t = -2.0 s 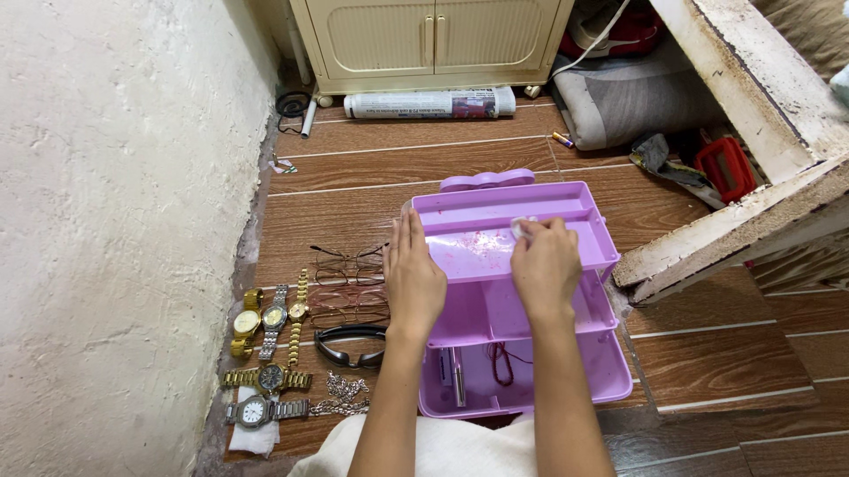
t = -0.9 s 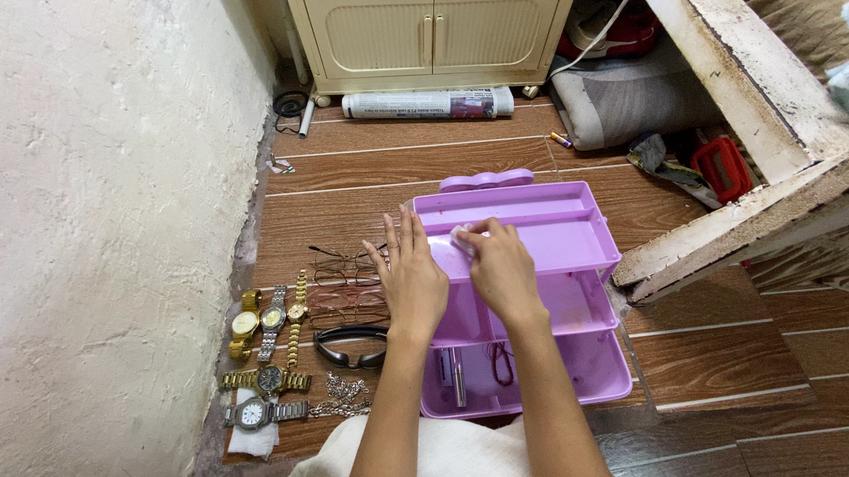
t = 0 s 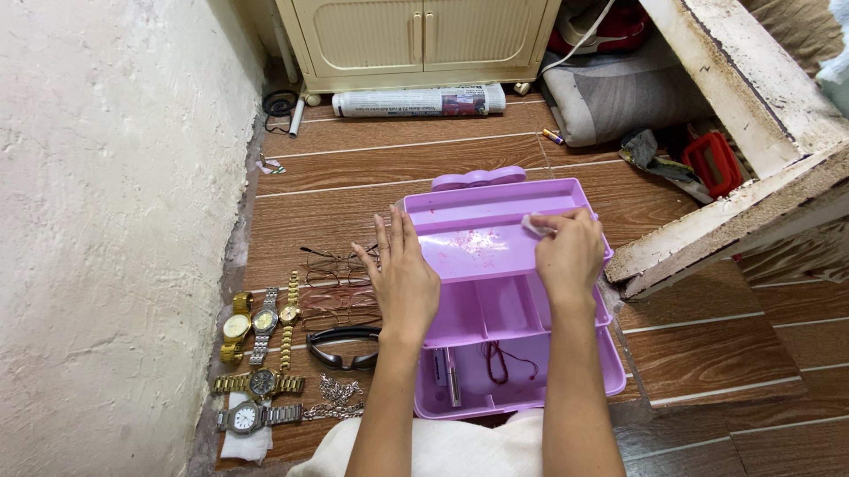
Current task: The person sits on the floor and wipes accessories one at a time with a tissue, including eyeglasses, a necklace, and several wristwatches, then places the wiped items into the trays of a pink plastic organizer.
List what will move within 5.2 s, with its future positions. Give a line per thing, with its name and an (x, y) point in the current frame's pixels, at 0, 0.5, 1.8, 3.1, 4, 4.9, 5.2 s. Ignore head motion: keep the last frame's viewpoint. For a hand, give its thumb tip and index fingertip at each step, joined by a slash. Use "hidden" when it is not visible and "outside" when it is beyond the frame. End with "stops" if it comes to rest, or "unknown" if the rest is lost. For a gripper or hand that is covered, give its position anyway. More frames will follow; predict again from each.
white wiping tissue: (532, 224) (544, 227) (501, 201) (503, 205) (553, 221) (453, 238) (439, 225)
right hand: (546, 243)/(533, 228) (548, 247)/(550, 227) (510, 205)/(507, 202) (518, 221)/(505, 210) (547, 230)/(557, 212) (456, 247)/(457, 235) (446, 229)/(445, 220)

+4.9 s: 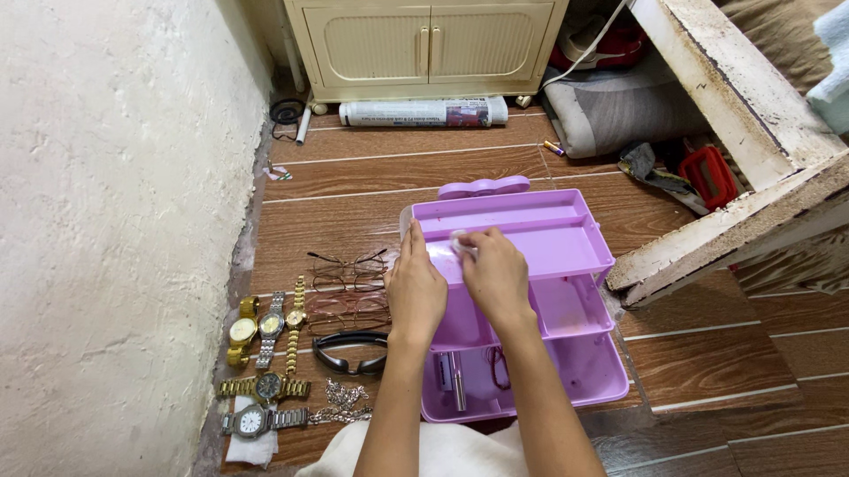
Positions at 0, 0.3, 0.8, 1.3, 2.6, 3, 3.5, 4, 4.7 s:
white wiping tissue: (460, 244) (448, 231) (395, 267) (346, 341) (338, 364) (311, 356) (308, 360) (340, 372) (331, 318)
large gold watch with cream dial: (243, 330) (243, 330) (243, 330) (243, 330) (243, 330) (243, 330) (251, 325) (235, 326) (269, 332)
left hand: (426, 262)/(409, 220) (416, 252)/(400, 223) (371, 261)/(393, 253) (341, 335)/(349, 333) (328, 367)/(330, 365) (255, 354)/(224, 345) (262, 348)/(241, 333) (245, 331)/(233, 320) (259, 322)/(258, 298)
right hand: (463, 253)/(464, 242) (454, 235)/(453, 226) (403, 263)/(400, 254) (357, 338)/(367, 325) (326, 356)/(334, 351) (310, 342)/(305, 344) (303, 351)/(291, 350) (334, 364)/(325, 365) (321, 313)/(319, 294)

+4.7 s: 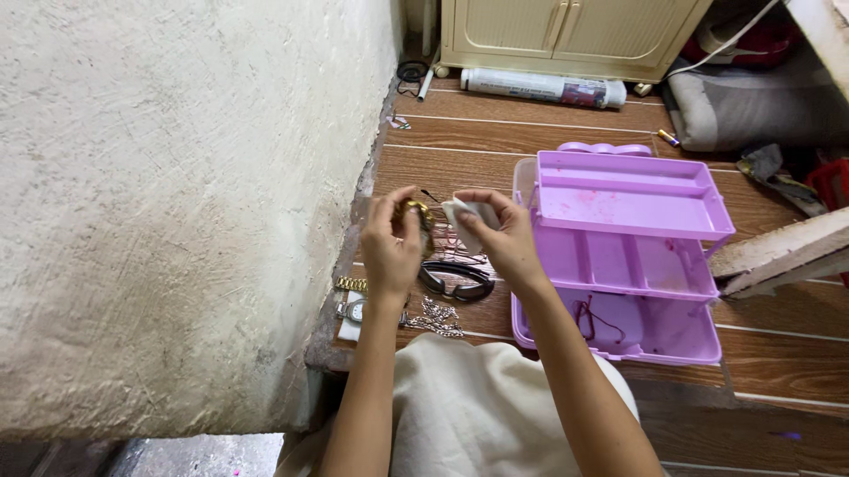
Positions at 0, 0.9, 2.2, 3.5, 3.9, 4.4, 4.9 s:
white wiping tissue: (466, 221) (550, 225) (540, 229) (505, 237) (510, 245) (506, 250) (533, 239)
large gold watch with cream dial: (415, 220) (523, 224) (512, 235) (478, 204) (477, 206) (475, 205) (507, 228)
left hand: (410, 210)/(414, 190) (517, 197)/(523, 193) (490, 211)/(519, 207) (468, 209)/(486, 188) (470, 207)/(485, 190) (471, 206)/(484, 188) (488, 237)/(512, 249)
right hand: (460, 214)/(458, 200) (548, 213)/(547, 197) (533, 219)/(540, 206) (497, 235)/(511, 219) (504, 239)/(515, 233) (500, 245)/(510, 230) (539, 226)/(536, 212)

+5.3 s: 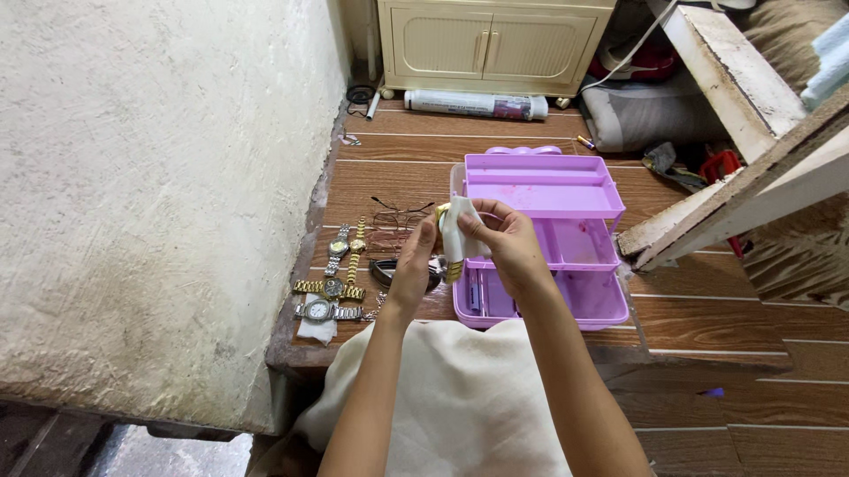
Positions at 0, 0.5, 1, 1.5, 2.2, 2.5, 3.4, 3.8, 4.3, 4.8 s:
white wiping tissue: (462, 229) (482, 223) (450, 226) (444, 242) (445, 210) (446, 215) (439, 207) (438, 210) (446, 221) (443, 240)
left hand: (425, 225)/(450, 215) (443, 234)/(462, 236) (437, 227)/(455, 227) (429, 226)/(447, 227) (434, 229)/(451, 225) (432, 226)/(452, 224) (437, 229)/(456, 229) (437, 232)/(456, 231) (422, 227)/(445, 224) (416, 226)/(442, 222)
right hand: (463, 218)/(460, 209) (487, 209)/(492, 208) (454, 219)/(453, 207) (446, 246)/(444, 225) (445, 226)/(441, 204) (443, 238)/(441, 216) (453, 223)/(442, 203) (453, 222)/(441, 201) (444, 237)/(445, 219) (439, 254)/(438, 241)

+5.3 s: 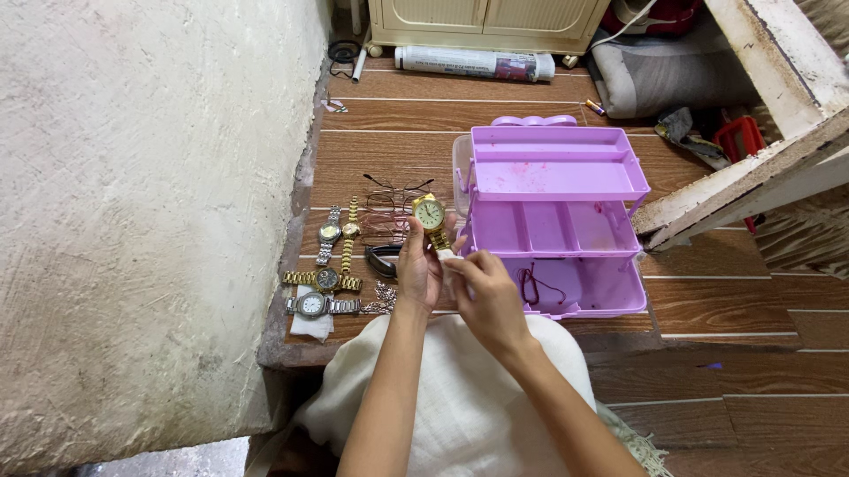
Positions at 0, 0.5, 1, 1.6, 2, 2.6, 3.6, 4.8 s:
white wiping tissue: (447, 258) (441, 197) (433, 208) (462, 234) (480, 216) (494, 204) (462, 223) (564, 260)
large gold watch with cream dial: (430, 215) (433, 212) (433, 206) (420, 206) (444, 207) (474, 217) (439, 203) (526, 262)
left hand: (409, 221)/(431, 211) (417, 224)/(440, 216) (413, 220)/(441, 213) (396, 206)/(432, 193) (418, 203)/(459, 188) (449, 209)/(487, 199) (407, 200)/(437, 186) (529, 268)/(518, 254)
right hand: (451, 277)/(448, 262) (445, 196)/(444, 177) (435, 228)/(431, 209) (468, 235)/(461, 221) (488, 219)/(484, 203) (503, 206)/(498, 189) (472, 239)/(463, 218) (574, 269)/(561, 261)

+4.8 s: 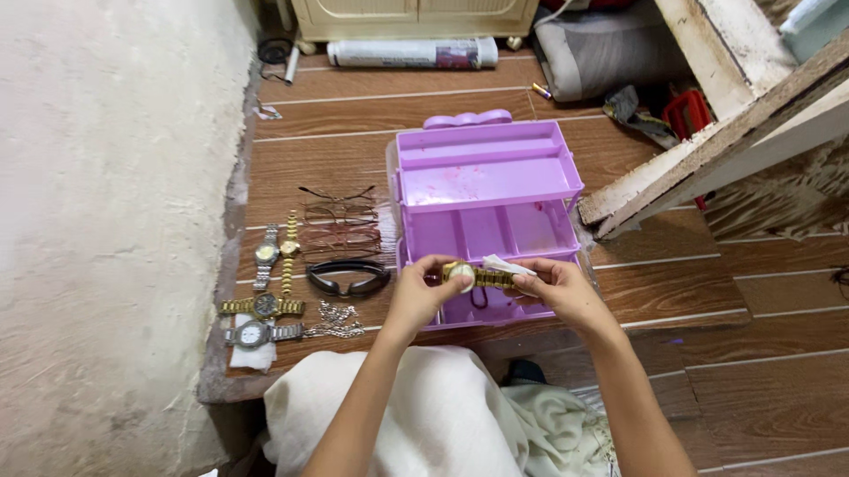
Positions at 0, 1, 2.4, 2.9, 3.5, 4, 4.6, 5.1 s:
white wiping tissue: (507, 266) hidden (512, 265) (401, 262) (288, 280) (266, 297) (280, 296) (274, 297)
large gold watch with cream dial: (463, 276) (488, 308) (496, 308) stops
left hand: (469, 280)/(459, 263) (483, 315)/(478, 303) (450, 284)/(444, 269) (352, 269)/(352, 256) (234, 295)/(221, 283) (237, 312)/(217, 301) (239, 311)/(221, 307) (235, 292)/(233, 284)
right hand: (516, 276)/(506, 266) (537, 302)/(534, 290) (529, 274)/(532, 260) (420, 272)/(419, 253) (297, 287)/(304, 274) (277, 295)/(283, 286) (291, 293)/(299, 288) (284, 300)/(290, 295)

